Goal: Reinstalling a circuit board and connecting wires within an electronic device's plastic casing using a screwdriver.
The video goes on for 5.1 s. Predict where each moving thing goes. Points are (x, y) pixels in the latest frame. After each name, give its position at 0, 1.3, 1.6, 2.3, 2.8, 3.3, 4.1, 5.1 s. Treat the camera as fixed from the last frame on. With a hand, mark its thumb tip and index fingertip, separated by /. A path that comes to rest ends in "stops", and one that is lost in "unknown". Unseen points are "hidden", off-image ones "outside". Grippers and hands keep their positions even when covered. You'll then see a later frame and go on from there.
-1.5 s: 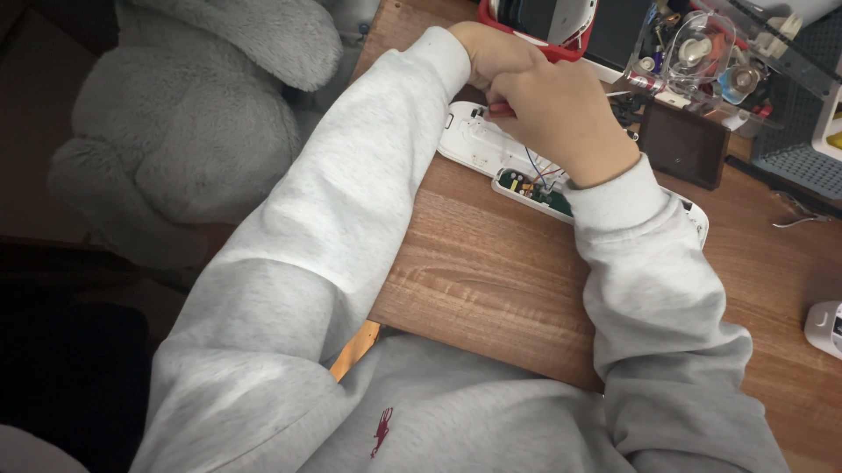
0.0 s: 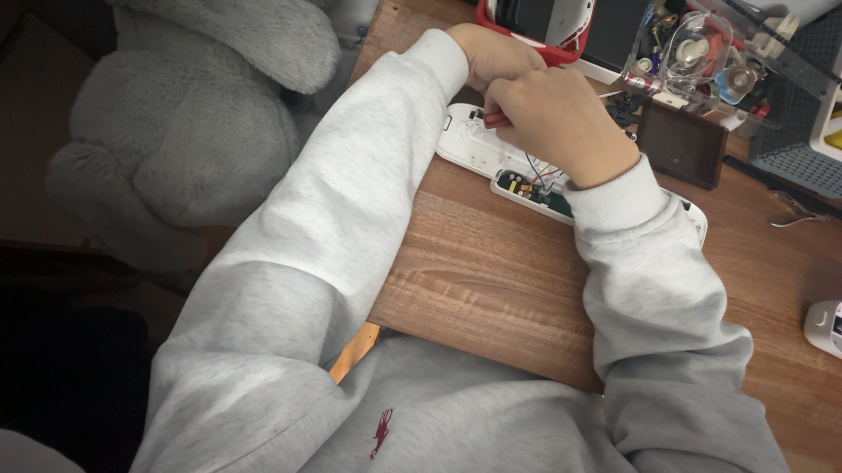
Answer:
left hand: (519, 104)/(520, 109) (524, 96)/(542, 109) (526, 96)/(543, 111) (499, 95)/(523, 106) (520, 96)/(536, 103) (516, 97)/(535, 107) (513, 98)/(528, 114) (502, 98)/(523, 107)

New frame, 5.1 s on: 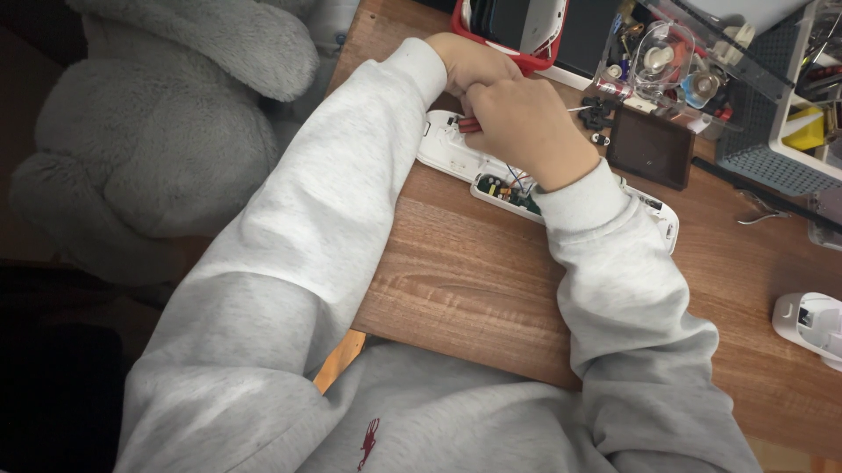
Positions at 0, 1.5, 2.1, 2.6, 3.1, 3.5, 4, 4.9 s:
red-handled screwdriver: (471, 125) (588, 59) (580, 46) (543, 68) (535, 78) (533, 77) (531, 90) hidden
left hand: (480, 103)/(501, 111) (560, 55)/(534, 57) (553, 28)/(526, 35) (500, 84)/(506, 81) (495, 99)/(494, 108) (493, 104)/(497, 110) (497, 117)/(501, 112) (493, 112)/(495, 117)
right hand: (480, 126)/(487, 118) (561, 64)/(568, 53) (564, 41)/(566, 34) (509, 84)/(540, 72) (522, 91)/(525, 76) (526, 87)/(525, 72) (515, 102)/(525, 90) (510, 110)/(516, 101)

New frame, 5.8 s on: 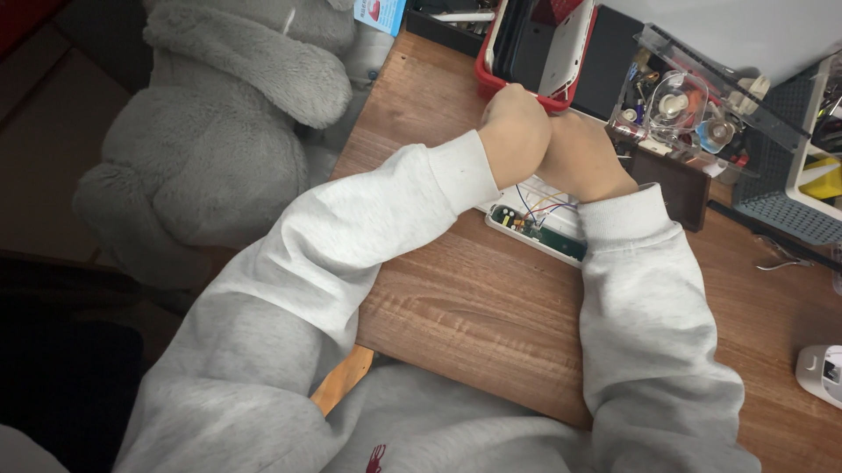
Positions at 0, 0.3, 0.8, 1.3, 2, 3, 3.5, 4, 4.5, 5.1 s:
left hand: (515, 152)/(516, 152) (513, 153)/(514, 152) (509, 150)/(508, 156) (513, 151)/(515, 149) (505, 149)/(506, 157) (513, 156)/(524, 134) (509, 147)/(515, 127) (512, 149)/(517, 124) (509, 146)/(514, 124) (525, 148)/(529, 139)

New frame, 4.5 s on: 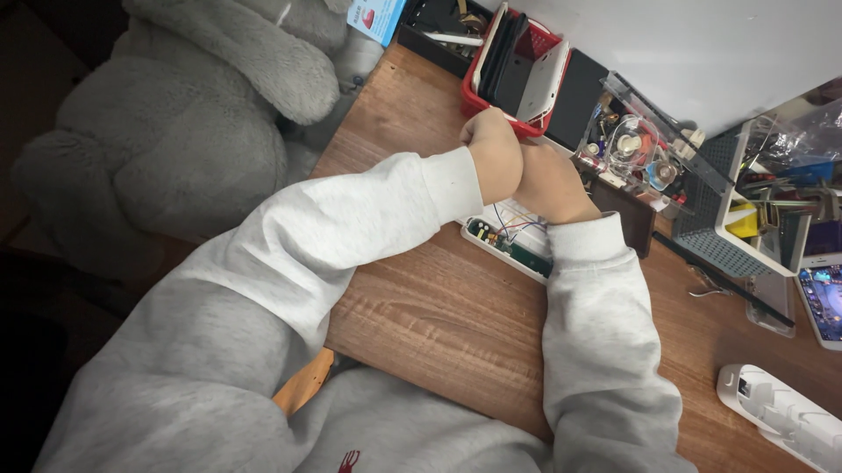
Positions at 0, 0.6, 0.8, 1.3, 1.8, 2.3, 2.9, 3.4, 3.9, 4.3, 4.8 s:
left hand: (488, 164)/(493, 145) (504, 168)/(507, 160) (500, 167)/(507, 155) (501, 170)/(510, 156) (509, 161)/(508, 165) (499, 160)/(496, 169) stops

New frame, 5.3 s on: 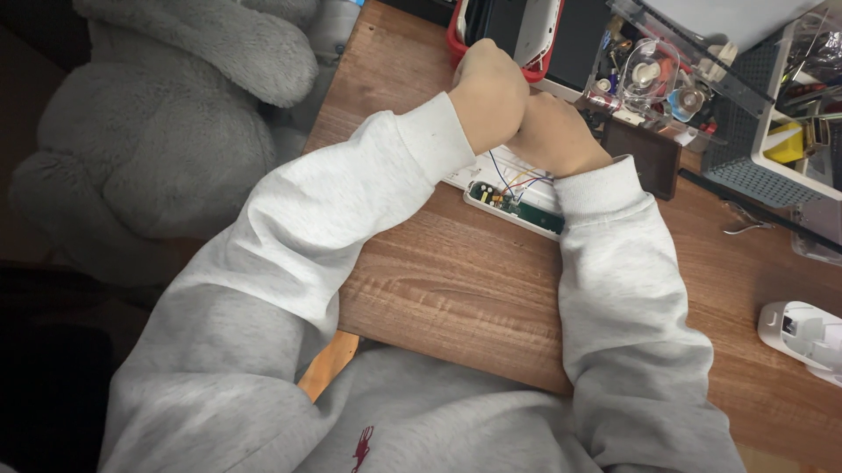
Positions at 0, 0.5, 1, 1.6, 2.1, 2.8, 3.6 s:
left hand: (488, 113)/(490, 117) (489, 110)/(490, 119) (477, 123)/(483, 112) (476, 136)/(478, 119) (467, 130)/(487, 113) (457, 81)/(476, 83) (466, 80)/(478, 89)

